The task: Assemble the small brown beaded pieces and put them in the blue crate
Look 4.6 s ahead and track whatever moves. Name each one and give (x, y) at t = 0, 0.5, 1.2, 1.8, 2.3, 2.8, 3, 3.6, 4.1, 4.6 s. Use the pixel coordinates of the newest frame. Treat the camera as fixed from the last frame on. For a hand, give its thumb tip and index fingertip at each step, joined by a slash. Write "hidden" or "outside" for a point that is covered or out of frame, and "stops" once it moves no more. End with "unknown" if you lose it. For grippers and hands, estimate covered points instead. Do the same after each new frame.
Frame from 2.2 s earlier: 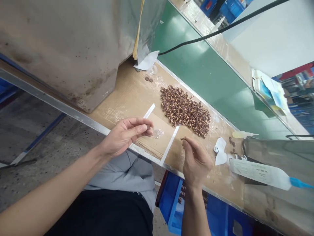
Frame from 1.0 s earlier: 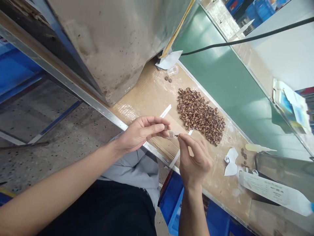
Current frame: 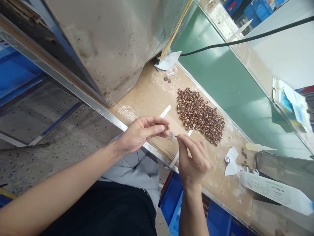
small brown beaded piece: (176, 136) (178, 135) (184, 135) (193, 145) (189, 149) (188, 151) (184, 150) (183, 151) (183, 153) (186, 154)
small brown disc: (166, 127) (163, 135) (163, 134) (173, 143) (175, 147) (178, 151) (177, 151) (177, 151) (178, 152) (182, 152)
left hand: (167, 127)/(169, 124) (165, 134)/(166, 132) (165, 133)/(167, 132) (176, 142)/(175, 140) (177, 145)/(176, 144) (181, 149)/(177, 150) (179, 148)/(174, 149) (179, 149)/(174, 149) (182, 150)/(176, 149) (187, 151)/(180, 149)
right hand: (182, 138)/(177, 137) (182, 137)/(180, 137) (189, 137)/(187, 135) (197, 146)/(196, 143) (194, 149)/(193, 147) (192, 152)/(191, 148) (189, 151)/(190, 150) (186, 152)/(188, 151) (184, 154)/(188, 154) (186, 154)/(191, 156)

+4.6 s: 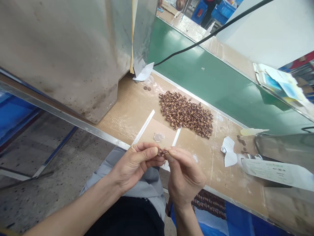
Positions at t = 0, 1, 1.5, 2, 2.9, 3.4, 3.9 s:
small brown beaded piece: (164, 153) (166, 156) (193, 156) (206, 158) (230, 209) hidden hidden
small brown disc: (160, 152) (162, 157) (190, 155) (204, 157) hidden hidden hidden
left hand: (161, 150)/(159, 150) (159, 158)/(162, 169) (166, 161)/(163, 172) (164, 157)/(160, 166) unknown
right hand: (167, 154)/(168, 153) (169, 157)/(171, 157) (195, 158)/(195, 157) (208, 161)/(206, 157) (231, 208)/(226, 207) (197, 203)/(201, 206) (197, 204)/(201, 207)

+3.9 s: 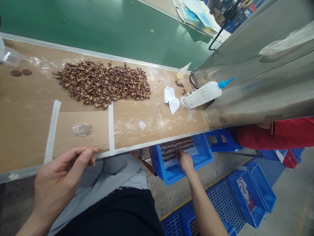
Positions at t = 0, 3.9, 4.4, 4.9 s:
small brown beaded piece: hidden (124, 115) (90, 145) (46, 174)
small brown disc: hidden hidden outside (43, 178)
right hand: (173, 154)/(177, 154) (122, 121)/(128, 116) (91, 145)/(97, 141) (40, 171)/(58, 163)

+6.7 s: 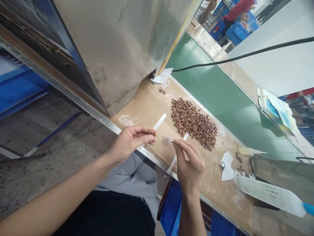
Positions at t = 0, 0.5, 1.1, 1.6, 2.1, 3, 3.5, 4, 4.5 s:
small brown beaded piece: (172, 142) (170, 142) (170, 142) (170, 142) (169, 143) (184, 142) (185, 150) (187, 153) (186, 153)
small brown disc: (155, 138) (155, 138) hidden hidden hidden (159, 144) (172, 154) (177, 156) (177, 157)
left hand: (156, 137)/(156, 133) (156, 138)/(157, 133) (156, 139)/(157, 134) (156, 138)/(157, 134) (156, 138)/(157, 134) (161, 144)/(161, 142) (175, 152)/(173, 152) (181, 154)/(177, 157) (182, 155)/(177, 158)
right hand: (177, 144)/(173, 142) (175, 143)/(173, 142) (175, 144)/(171, 142) (174, 144)/(171, 143) (175, 144)/(171, 143) (187, 145)/(187, 143) (191, 148)/(185, 147) (193, 152)/(186, 150) (191, 151)/(184, 151)

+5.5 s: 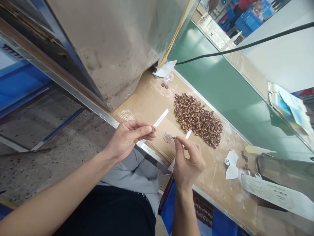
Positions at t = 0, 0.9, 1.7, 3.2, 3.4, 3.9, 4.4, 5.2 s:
small brown beaded piece: (174, 138) (173, 138) (184, 148) (174, 152) (174, 152) (174, 154) (175, 155) (175, 157)
small brown disc: (153, 130) (153, 130) (164, 145) (170, 152) (170, 152) (171, 153) (173, 154) (171, 158)
left hand: (155, 127)/(152, 127) (155, 128)/(151, 128) (166, 142)/(162, 144) (172, 149)/(168, 150) (173, 149)/(168, 150) (174, 150)/(169, 151) (178, 151)/(171, 152) (170, 159)/(165, 173)
right hand: (178, 139)/(176, 139) (178, 140)/(173, 138) (187, 149)/(188, 147) (178, 152)/(179, 151) (178, 153)/(178, 152) (176, 156)/(179, 157) (176, 157)/(179, 158) (177, 159)/(179, 160)

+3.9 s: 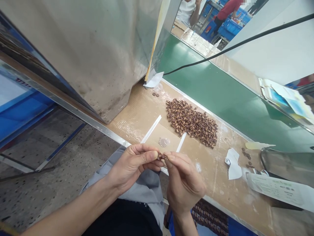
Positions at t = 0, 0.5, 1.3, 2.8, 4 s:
small brown beaded piece: (163, 157) (164, 158) (165, 160) (194, 154) (187, 172)
small brown disc: (160, 156) (161, 157) (161, 161) (193, 154) (184, 172)
left hand: (161, 153)/(159, 154) (164, 154)/(161, 155) (160, 162)/(157, 177) (151, 144)/(149, 152) (182, 173)/(175, 184)
right hand: (167, 159)/(167, 159) (168, 160)/(166, 160) (168, 162)/(168, 162) (199, 158)/(195, 155) (192, 172)/(194, 174)

